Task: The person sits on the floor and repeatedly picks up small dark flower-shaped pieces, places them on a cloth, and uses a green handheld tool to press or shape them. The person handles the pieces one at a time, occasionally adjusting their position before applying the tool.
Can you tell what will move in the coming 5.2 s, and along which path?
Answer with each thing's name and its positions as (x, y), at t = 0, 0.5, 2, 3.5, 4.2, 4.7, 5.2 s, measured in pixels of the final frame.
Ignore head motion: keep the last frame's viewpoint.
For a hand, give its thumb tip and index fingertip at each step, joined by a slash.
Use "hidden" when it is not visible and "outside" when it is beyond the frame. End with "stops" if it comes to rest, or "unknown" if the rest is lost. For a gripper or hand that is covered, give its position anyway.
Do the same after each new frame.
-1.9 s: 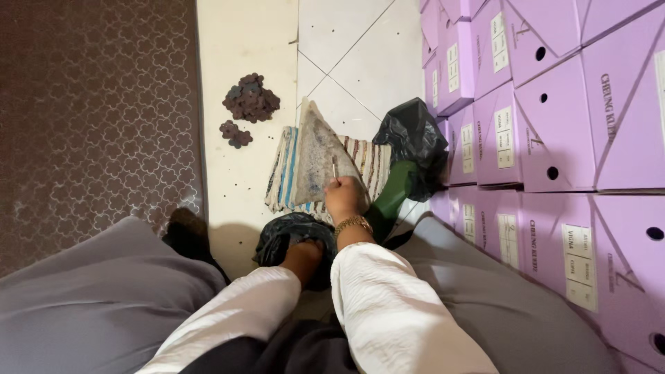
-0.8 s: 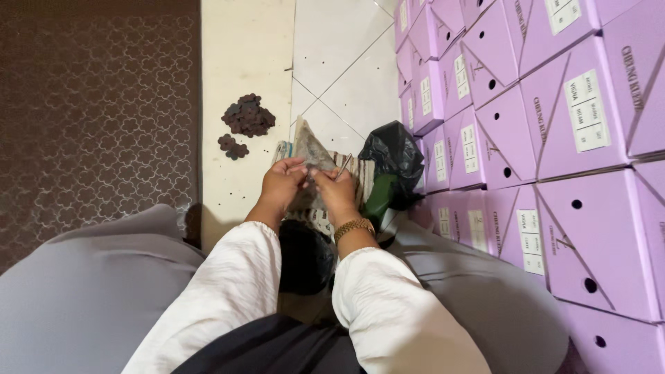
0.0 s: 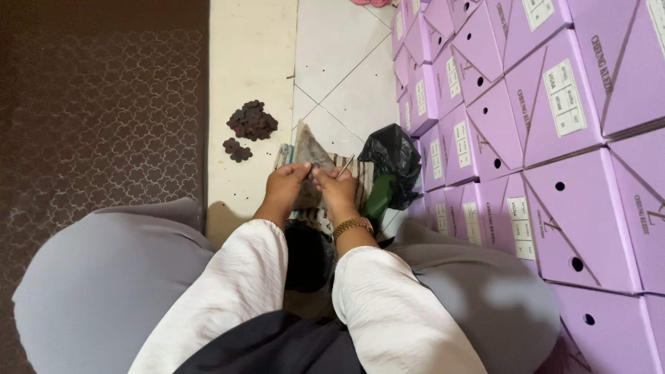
thin metal hole punch: (344, 168) (345, 177) (336, 189) (322, 185) (320, 183) (316, 178) (310, 176)
left hand: (308, 163)/(310, 166) (309, 172)/(312, 172) (306, 189)/(302, 189) (303, 185)/(296, 181) (301, 185)/(302, 179) (293, 182)/(285, 169) (306, 175)/(306, 164)
right hand: (315, 171)/(330, 174) (320, 175)/(330, 178) (330, 195)/(339, 180) (317, 184)/(316, 180) (317, 182)/(316, 179) (313, 177)/(315, 173) (308, 175)/(310, 173)

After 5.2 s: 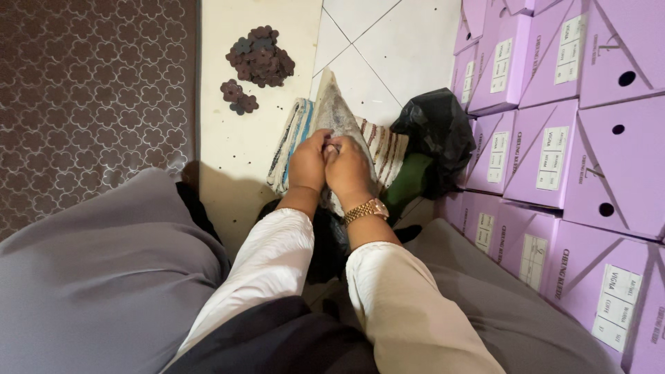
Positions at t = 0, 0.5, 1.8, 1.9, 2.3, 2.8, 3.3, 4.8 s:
thin metal hole punch: (332, 148) (332, 142) (348, 141) (348, 142) (342, 143) stops
left hand: (328, 146)/(330, 131) (324, 143)/(324, 119) (330, 167)/(312, 134) (328, 161)/(317, 136) (322, 149)/(328, 146) (321, 152)/(326, 147) (316, 151)/(308, 135) (322, 151)/(318, 141)
right hand: (330, 146)/(333, 142) (327, 145)/(329, 136) (342, 142)/(344, 140) (341, 142)/(343, 139) (338, 145)/(340, 140) (339, 145)/(341, 142) (338, 147)/(340, 141) (343, 149)/(347, 143)

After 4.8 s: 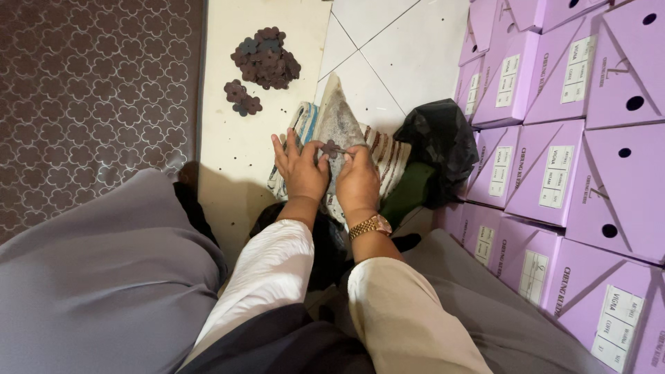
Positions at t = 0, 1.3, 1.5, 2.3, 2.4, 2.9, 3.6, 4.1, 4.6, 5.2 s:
green plastic shoe last: (416, 187) (416, 187) (416, 187) (416, 187) (416, 187) (416, 187) (407, 193) (417, 184) (386, 144) (369, 143)
left hand: (325, 158)/(322, 148) (296, 144)/(300, 128) (309, 159)/(313, 138) (317, 165)/(306, 136) (324, 162)/(320, 137) (337, 149)/(338, 140) (338, 154)/(343, 146) stops
right hand: (347, 157)/(352, 151) (343, 153)/(348, 138) (343, 151)/(346, 142) (343, 155)/(345, 146) (344, 157)/(345, 143) (339, 158)/(340, 129) (378, 198)/(392, 198) (398, 186)/(406, 195) (353, 175)/(380, 151) (345, 172)/(370, 151)

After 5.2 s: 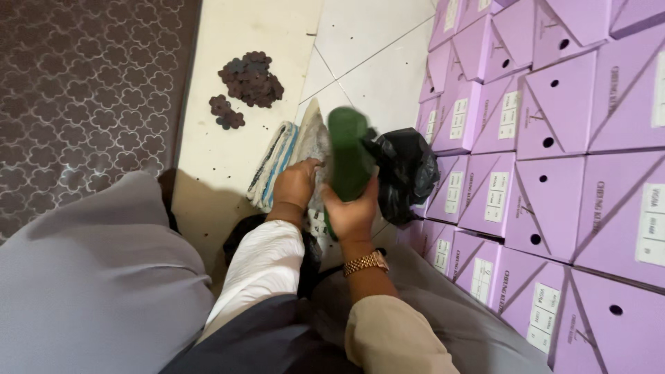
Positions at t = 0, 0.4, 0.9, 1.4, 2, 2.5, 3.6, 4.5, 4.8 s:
green plastic shoe last: (348, 161) (334, 175) (336, 176) (339, 172) (329, 178) (367, 175) (366, 172) (371, 192) (381, 195)
left hand: (315, 168)/(318, 164) (313, 165)/(315, 162) (316, 165)/(317, 162) (313, 166)/(312, 168) (313, 166)/(312, 166) (314, 167)/(314, 165) (313, 168)/(315, 166) (309, 172)/(308, 152) (307, 177)/(300, 150)
right hand: (324, 187)/(347, 169) (318, 200)/(338, 182) (318, 202)/(338, 178) (324, 195)/(352, 173) (322, 199)/(350, 173) (325, 187)/(349, 166) (324, 186)/(348, 164) (353, 198)/(383, 201) (331, 176)/(347, 153)

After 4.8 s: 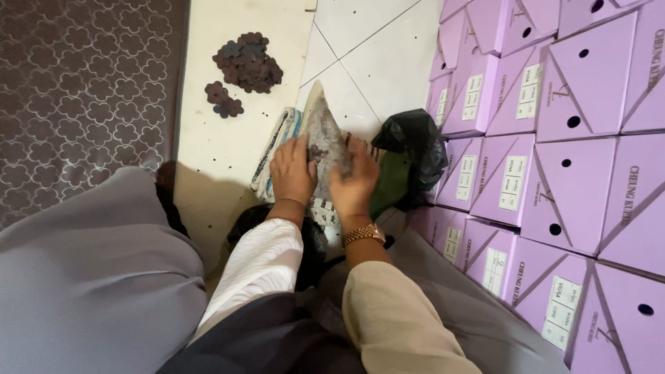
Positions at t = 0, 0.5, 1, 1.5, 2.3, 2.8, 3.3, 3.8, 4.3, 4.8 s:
thin metal hole punch: (315, 156) (325, 159) (340, 140) (341, 136) (345, 137) (332, 153) (350, 172) (346, 168) stops
dark brown flower-shaped piece: (315, 154) (319, 155) (328, 123) (332, 121) (340, 124) (321, 120) (281, 119) hidden hidden hidden
left hand: (313, 164)/(305, 136) (316, 159)/(317, 149) (327, 129)/(325, 123) (331, 127)/(330, 117) (331, 129)/(333, 123) (316, 124)/(313, 116) (284, 119)/(277, 114) (276, 127)/(259, 119) (127, 176)/(84, 180) (287, 243)/(286, 230)
right hand: (337, 163)/(354, 139) (329, 164)/(333, 160) (341, 151)/(351, 145) (341, 149)/(343, 149) (350, 148)/(347, 150) (339, 150)/(332, 166) (347, 170)/(338, 179) (341, 169)/(335, 178) stops

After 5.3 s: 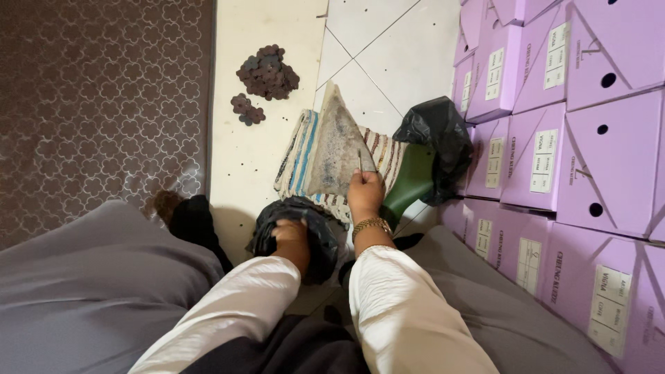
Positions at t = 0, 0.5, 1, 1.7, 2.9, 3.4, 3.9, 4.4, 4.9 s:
thin metal hole punch: (361, 165) (358, 165) (357, 164) (359, 167) (359, 167) (363, 165) (357, 151) (351, 156) (344, 155)
dark brown flower-shaped piece: hidden hidden hidden hidden (325, 170) (337, 152) stops
left hand: (302, 233)/(298, 218) (300, 239)/(295, 239) (303, 251)/(292, 237) (303, 235)/(302, 232) (322, 172)/(337, 158) (333, 157)/(327, 149) (335, 160)/(330, 144) (335, 155)/(329, 147) (334, 155)/(325, 146)
right hand: (355, 164)/(358, 174) (353, 165)/(355, 174) (351, 166)/(354, 175) (353, 165)/(355, 174) (354, 171)/(356, 181) (360, 176)/(364, 177) (360, 155)/(359, 150) (357, 160)/(357, 158) (344, 158)/(348, 157)

